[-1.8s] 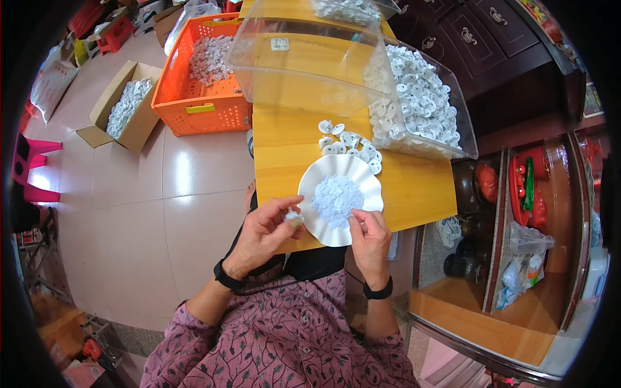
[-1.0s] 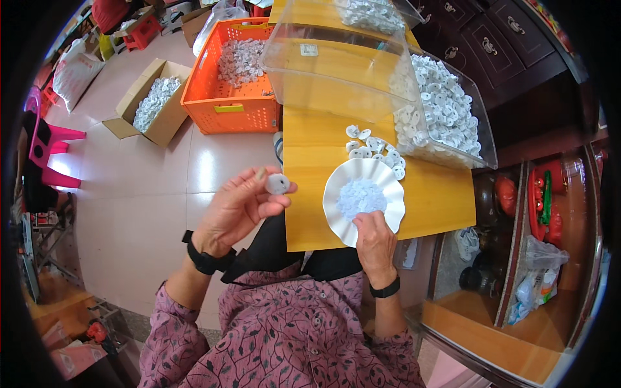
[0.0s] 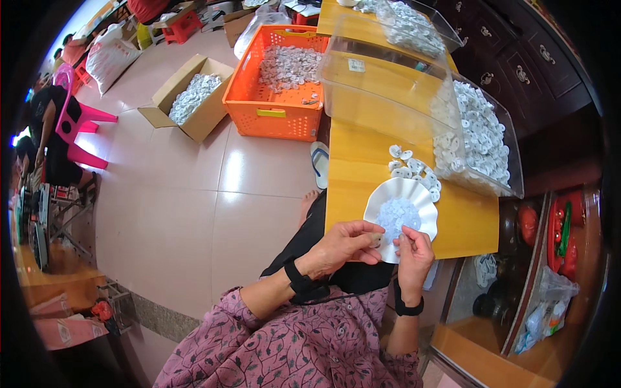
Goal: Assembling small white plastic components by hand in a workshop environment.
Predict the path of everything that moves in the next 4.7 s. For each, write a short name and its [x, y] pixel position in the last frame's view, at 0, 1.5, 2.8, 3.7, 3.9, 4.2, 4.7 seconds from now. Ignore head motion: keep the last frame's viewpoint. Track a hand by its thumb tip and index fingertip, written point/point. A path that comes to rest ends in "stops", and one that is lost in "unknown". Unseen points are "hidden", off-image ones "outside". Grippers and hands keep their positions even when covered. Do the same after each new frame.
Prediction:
left hand: [374, 234]/[382, 230] [384, 238]/[385, 238] [384, 238]/[386, 239] [375, 229]/[390, 219] [375, 231]/[391, 221] [374, 231]/[388, 223] [380, 251]/[390, 228]
right hand: [402, 236]/[403, 230] [407, 236]/[404, 233] [395, 241]/[394, 235] [402, 242]/[403, 239] [395, 243]/[398, 238] stops

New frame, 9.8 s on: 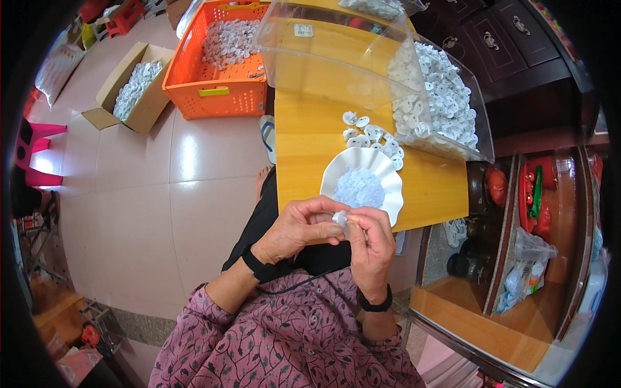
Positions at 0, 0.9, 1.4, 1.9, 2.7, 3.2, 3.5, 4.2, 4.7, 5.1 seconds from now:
white plastic disc part: [341, 219] [330, 51] [345, 53] [359, 54] stops
white plastic disc part: hidden hidden hidden hidden hidden hidden [363, 176] [363, 182] [360, 191] [358, 193]
white scalloped dish of small pieces: [361, 191] [361, 191] [361, 191] [357, 194] [404, 211] [398, 195] [403, 193] stops
small pile of white plastic discs: [373, 137] [373, 137] [373, 137] [373, 137] [366, 138] [362, 140] [363, 145] stops
left hand: [340, 227]/[348, 210] [345, 45]/[338, 46] [344, 57]/[326, 56] [343, 127]/[338, 126] [388, 178]/[401, 168] [370, 191]/[375, 180] [349, 196]/[351, 184] [353, 191]/[360, 177] [358, 196]/[358, 187] [355, 198]/[357, 188]
right hand: [352, 222]/[353, 218] [372, 233]/[375, 229] [364, 228]/[365, 223] [385, 223]/[396, 212] [424, 238]/[431, 229] [415, 226]/[421, 218] [420, 225]/[429, 218] [378, 230]/[392, 217] [379, 230]/[388, 221] [385, 229]/[389, 226]

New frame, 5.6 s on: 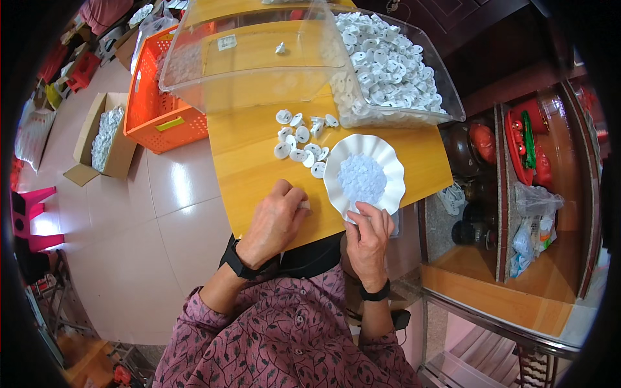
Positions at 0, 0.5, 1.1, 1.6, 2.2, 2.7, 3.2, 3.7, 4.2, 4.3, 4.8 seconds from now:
tiny white plastic insert: hidden [356, 216] [353, 215] [345, 221] [347, 216] [342, 219] [338, 222] [332, 225] [338, 227] stops
left hand: [305, 208]/[302, 201] [315, 212]/[317, 199] [322, 221]/[322, 216] [337, 226]/[342, 213] [337, 223]/[333, 220] [327, 218]/[335, 215] [330, 222]/[338, 217] [325, 219]/[331, 217] [314, 224]/[318, 222] [302, 213]/[302, 209] [308, 214]/[310, 199]
right hand: [349, 224]/[351, 216] [360, 218]/[357, 213] [354, 219]/[360, 203] [348, 223]/[359, 201] [357, 218]/[356, 211] [338, 228]/[339, 220] [333, 229]/[338, 224] [332, 231]/[334, 229] [339, 232]/[338, 230] stops

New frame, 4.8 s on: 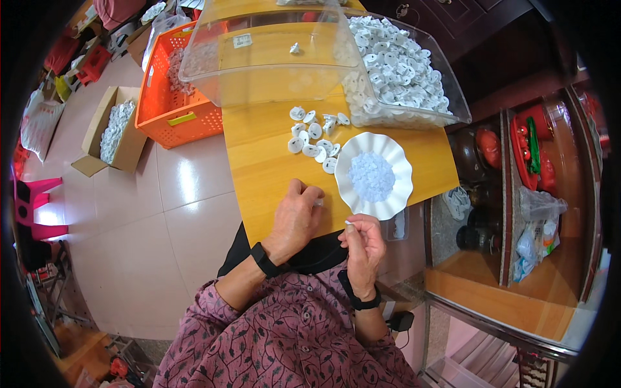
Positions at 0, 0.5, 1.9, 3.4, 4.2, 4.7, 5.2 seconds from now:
white plastic disc part: [319, 202] [329, 212] [327, 238] [323, 231] [322, 229] [322, 228] [295, 164]
left hand: [319, 209]/[321, 194] [317, 211]/[328, 199] [319, 237]/[329, 226] [317, 236]/[325, 224] [314, 232]/[323, 219] [313, 231]/[323, 219] [287, 168]/[296, 161]
right hand: [350, 228]/[351, 225] [352, 231]/[355, 230] [337, 241]/[342, 240] [331, 234]/[335, 234] [328, 232]/[331, 231] [328, 231]/[331, 229] [346, 229]/[349, 227]

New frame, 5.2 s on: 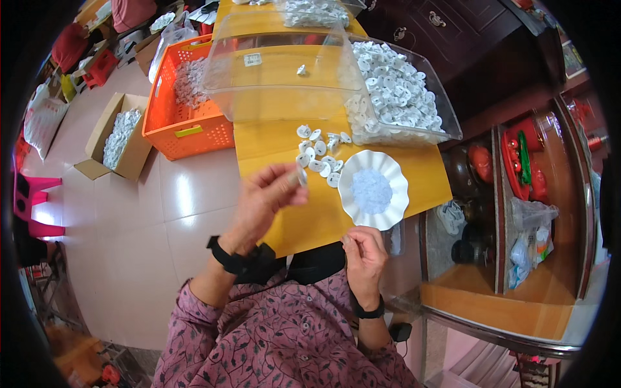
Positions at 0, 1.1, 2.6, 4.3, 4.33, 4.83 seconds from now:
white plastic disc part: [301, 177] [307, 81] stops
white plastic disc part: hidden [299, 160] [335, 231] [328, 233] stops
left hand: [295, 179]/[303, 174] [296, 154]/[290, 144] [328, 232]/[337, 221] [317, 227]/[332, 222] stops
right hand: [348, 237]/[350, 235] [355, 228]/[360, 219] [349, 238]/[348, 234] [338, 241]/[340, 238] stops

